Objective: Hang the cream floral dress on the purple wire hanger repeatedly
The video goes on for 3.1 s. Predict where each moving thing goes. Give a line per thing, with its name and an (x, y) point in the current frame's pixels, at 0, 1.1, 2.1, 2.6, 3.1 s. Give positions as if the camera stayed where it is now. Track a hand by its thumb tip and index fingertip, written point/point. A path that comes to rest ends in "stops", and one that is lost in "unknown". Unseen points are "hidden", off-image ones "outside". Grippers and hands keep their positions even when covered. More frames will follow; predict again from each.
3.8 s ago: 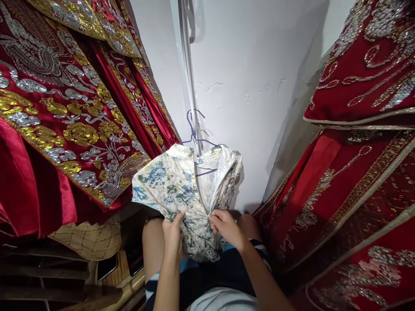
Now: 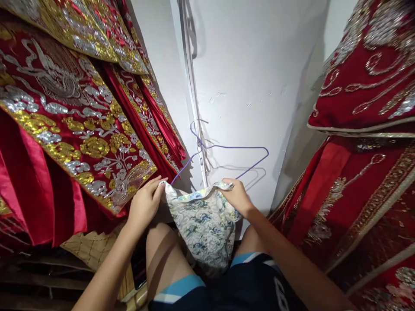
cream floral dress: (204, 226) (207, 223) (211, 207) (217, 206) (215, 193)
purple wire hanger: (211, 155) (211, 156) (196, 149) (198, 149) (189, 137)
left hand: (166, 184)/(170, 183) (178, 186)/(183, 186) (162, 165)/(159, 156) (174, 164)/(171, 155) (171, 153)/(165, 165)
right hand: (218, 187)/(227, 192) (216, 183)/(227, 188) (238, 173)/(235, 171) unknown

